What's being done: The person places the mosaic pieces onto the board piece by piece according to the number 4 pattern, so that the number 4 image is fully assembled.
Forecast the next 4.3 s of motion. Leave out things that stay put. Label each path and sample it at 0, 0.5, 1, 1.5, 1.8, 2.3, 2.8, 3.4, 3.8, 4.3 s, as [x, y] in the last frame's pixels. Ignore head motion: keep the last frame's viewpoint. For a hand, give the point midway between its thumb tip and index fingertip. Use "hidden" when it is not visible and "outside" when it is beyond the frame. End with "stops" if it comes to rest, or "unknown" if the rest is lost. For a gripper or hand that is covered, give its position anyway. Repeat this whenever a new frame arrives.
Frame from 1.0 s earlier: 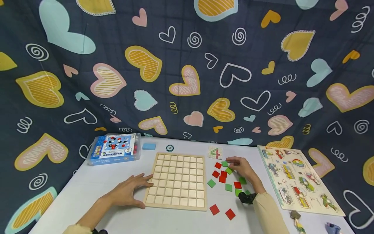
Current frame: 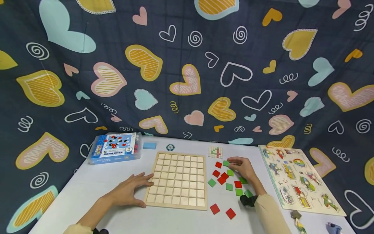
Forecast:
green square mosaic tile: [226, 163] [213, 161] [198, 159] [189, 158] stops
right hand: [226, 163] [214, 161] [198, 158] [190, 157] [190, 156] [191, 157] [212, 161] [240, 175] [242, 178] [241, 174]

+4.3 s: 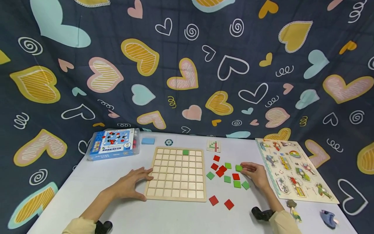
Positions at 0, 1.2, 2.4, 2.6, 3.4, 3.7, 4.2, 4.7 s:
lime green square mosaic tile: [238, 168] [195, 158] [178, 158] stops
lime green square mosaic tile: [228, 165] [228, 165] [228, 165] [228, 165] [228, 165] [228, 166] [227, 163] [212, 163]
right hand: [239, 168] [195, 158] [179, 156] [180, 156] [227, 158] [228, 165] [228, 162] [213, 163]

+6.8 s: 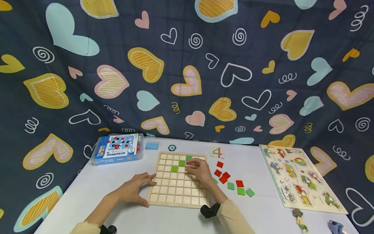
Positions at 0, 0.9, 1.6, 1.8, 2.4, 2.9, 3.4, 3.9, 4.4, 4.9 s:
green square mosaic tile: [250, 192] [250, 192] [249, 191] [249, 190] [232, 185] [198, 177] [174, 173] [166, 174] stops
right hand: [184, 166] [247, 190] [248, 190] [249, 190] [232, 183] [198, 176] [174, 172] [166, 173] [185, 176] [239, 189]

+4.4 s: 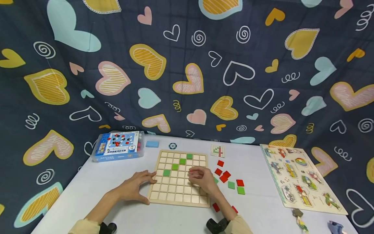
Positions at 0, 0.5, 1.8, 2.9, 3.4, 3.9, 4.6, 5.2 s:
lime green square mosaic tile: [241, 190] [241, 190] [185, 180] [169, 179] [166, 180] stops
right hand: [185, 175] [240, 188] [186, 180] [169, 180] [165, 181] [180, 178] [229, 184] [230, 185]

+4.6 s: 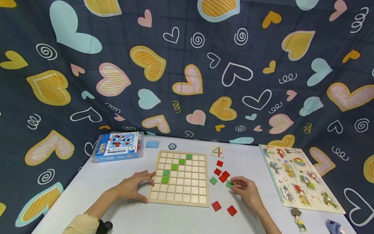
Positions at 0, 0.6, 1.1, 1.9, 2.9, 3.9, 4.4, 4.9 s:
green square mosaic tile: [229, 184] [229, 184] [219, 180] [188, 180] [172, 180] stops
right hand: [228, 184] [229, 184] [219, 182] [188, 180] [173, 179] [212, 178] [212, 180] [207, 179]

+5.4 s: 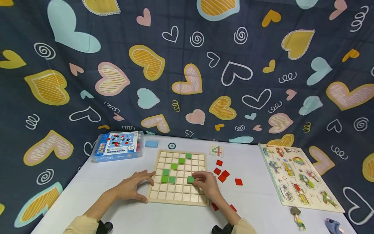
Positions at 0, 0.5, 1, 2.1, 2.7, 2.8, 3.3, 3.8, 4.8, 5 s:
green square mosaic tile: [191, 179] [181, 180] stops
red square mosaic tile: [238, 181] [238, 181] [238, 181] [238, 179] [217, 168] [213, 166] [196, 163] [190, 162] stops
right hand: [190, 179] [181, 179] [187, 178] [238, 178] [217, 168] [212, 166] [195, 162] [190, 160] [223, 162] [220, 163]

